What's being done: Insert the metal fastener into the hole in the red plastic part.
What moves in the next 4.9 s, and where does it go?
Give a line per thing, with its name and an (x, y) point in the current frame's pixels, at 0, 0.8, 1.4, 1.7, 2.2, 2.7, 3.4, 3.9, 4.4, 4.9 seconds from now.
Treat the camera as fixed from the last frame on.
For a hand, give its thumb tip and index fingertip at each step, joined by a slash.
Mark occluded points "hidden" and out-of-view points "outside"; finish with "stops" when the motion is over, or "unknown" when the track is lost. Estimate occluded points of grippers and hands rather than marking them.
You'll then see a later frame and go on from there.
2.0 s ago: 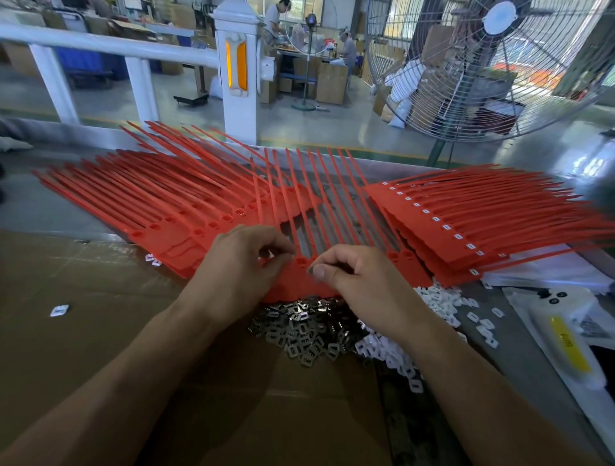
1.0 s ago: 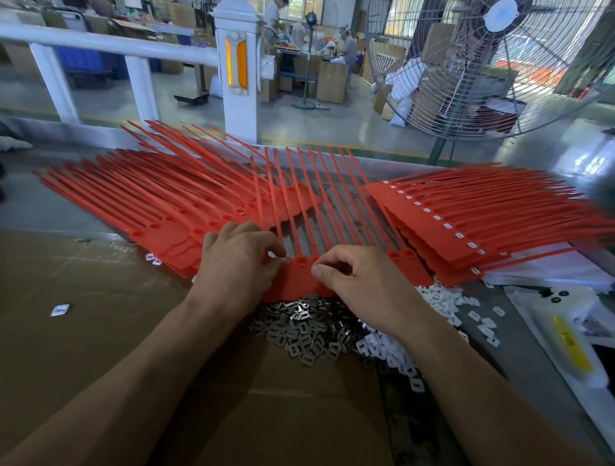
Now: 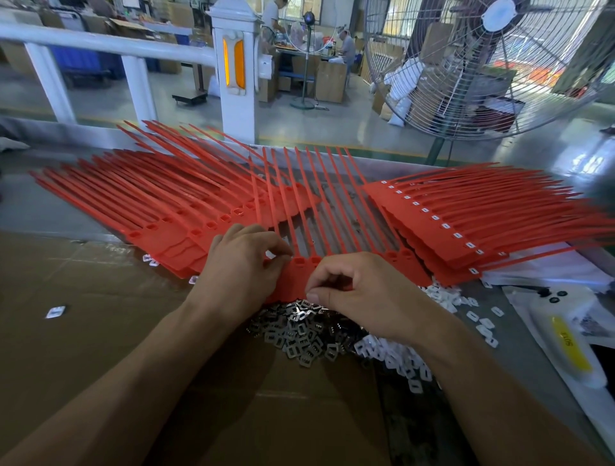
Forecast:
small metal fastener: (308, 295) (317, 261) (316, 260) (315, 257) (315, 254) (318, 247) (333, 236) (335, 238) (338, 245) (320, 253)
small metal fastener: hidden hidden hidden hidden hidden (313, 247) (283, 238) (289, 255) (290, 257) (291, 261)
left hand: (288, 253)/(292, 250) (309, 266)/(312, 260) (314, 269)/(314, 261) (316, 264)/(313, 259) (312, 259)/(312, 258) (318, 248)/(317, 260) (284, 236)/(281, 240) (306, 251)/(302, 248) (300, 255)/(298, 248) (292, 252)/(294, 249)
right hand: (309, 294)/(310, 297) (323, 264)/(316, 256) (319, 261)/(314, 250) (321, 261)/(311, 249) (321, 256)/(314, 249) (321, 252)/(313, 245) (335, 239)/(331, 236) (335, 242)/(338, 240) (342, 245)/(333, 233) (323, 249)/(317, 246)

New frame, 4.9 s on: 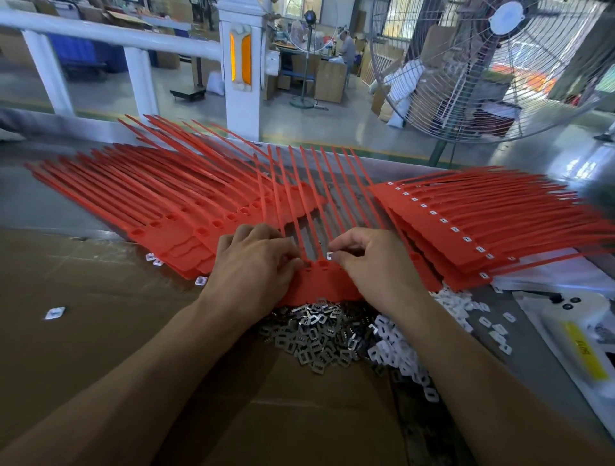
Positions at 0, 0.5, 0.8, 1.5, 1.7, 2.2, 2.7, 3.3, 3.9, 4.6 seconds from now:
small metal fastener: (330, 255) (326, 261) (323, 260) (322, 264) (322, 266) hidden hidden hidden (321, 265) (321, 265)
small metal fastener: hidden hidden hidden hidden hidden hidden (298, 316) (320, 270) (344, 255) (341, 255)
right hand: (333, 251)/(326, 248) (329, 255)/(322, 251) (326, 253)/(318, 250) (333, 255)/(322, 249) (339, 259)/(323, 258) (322, 273)/(313, 270) (302, 319)/(299, 316) (321, 271)/(323, 277) (347, 250)/(343, 246) (347, 252)/(335, 246)

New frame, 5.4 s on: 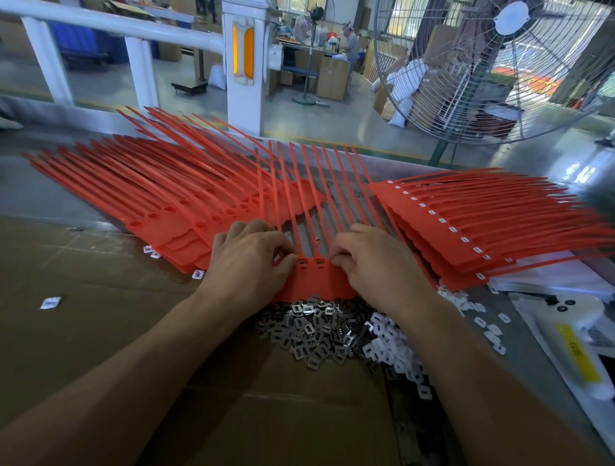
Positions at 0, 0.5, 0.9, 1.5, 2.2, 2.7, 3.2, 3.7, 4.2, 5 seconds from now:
small metal fastener: hidden hidden hidden hidden (300, 308) (302, 308) (306, 291) (353, 253) (353, 259) (352, 259)
right hand: (336, 251)/(332, 257) (340, 250)/(331, 251) (334, 256)/(329, 255) (347, 258)/(335, 254) (303, 316)/(310, 305) (306, 312)/(305, 304) (310, 290)/(309, 293) (352, 248)/(353, 254) stops

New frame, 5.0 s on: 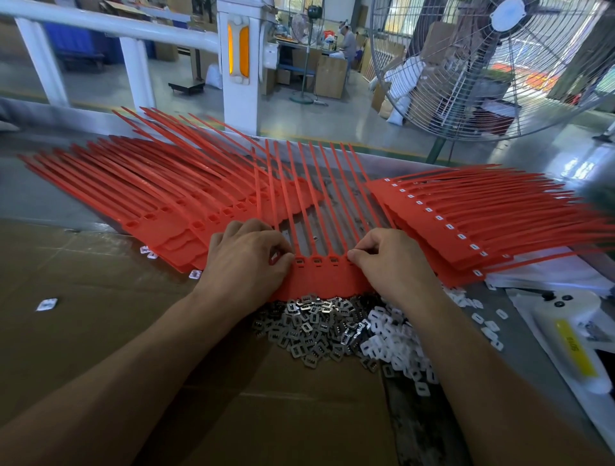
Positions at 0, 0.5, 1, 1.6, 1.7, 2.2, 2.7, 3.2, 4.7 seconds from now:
small metal fastener: hidden hidden (297, 305) (341, 243) (357, 240) (365, 251) (364, 255) (365, 257) hidden
right hand: (348, 248)/(352, 254) (355, 247)/(346, 251) (302, 300)/(301, 295) (343, 245)/(340, 243) (359, 241)/(354, 237) (371, 242)/(366, 247) (362, 247)/(366, 254) (365, 246)/(364, 254) (319, 275)/(320, 273)

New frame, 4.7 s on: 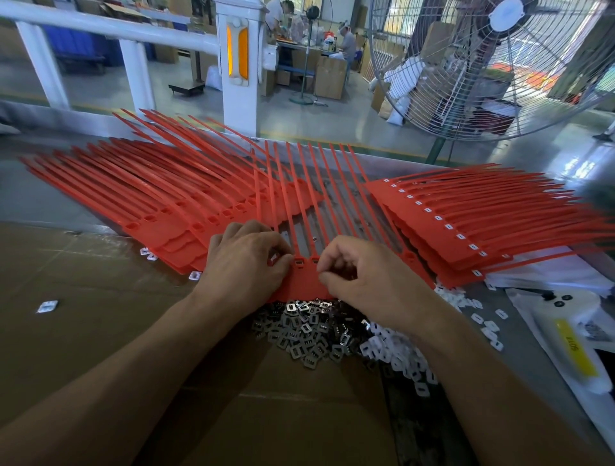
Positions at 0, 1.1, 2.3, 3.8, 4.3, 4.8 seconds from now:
small metal fastener: (320, 273) (394, 253) (377, 256) hidden hidden hidden
small metal fastener: hidden hidden hidden (330, 311) (329, 285) (362, 253)
right hand: (320, 276)/(320, 274) (394, 246)/(393, 254) (377, 249)/(379, 256) (329, 317)/(331, 308) (332, 289)/(325, 282) (366, 249)/(359, 247)

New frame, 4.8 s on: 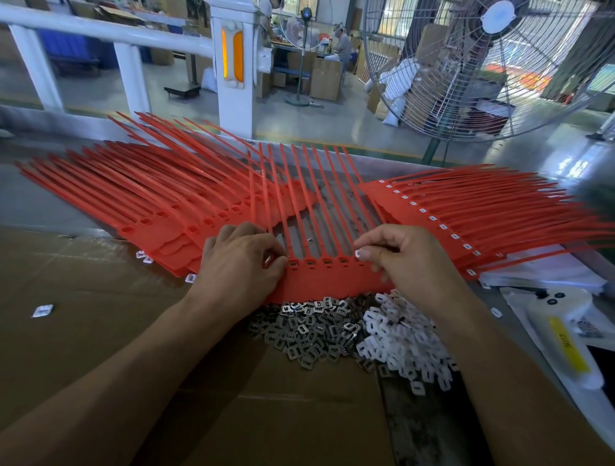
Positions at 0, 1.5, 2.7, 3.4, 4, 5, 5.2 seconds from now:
small metal fastener: (357, 254) (389, 254) (378, 252) hidden hidden hidden hidden
small metal fastener: hidden hidden hidden (336, 307) (399, 245) (394, 252) (393, 252)
right hand: (361, 250)/(354, 248) (388, 250)/(383, 251) (378, 249)/(372, 251) (337, 310)/(339, 307) (401, 243)/(396, 244) (395, 245)/(395, 250) (395, 245)/(396, 250)

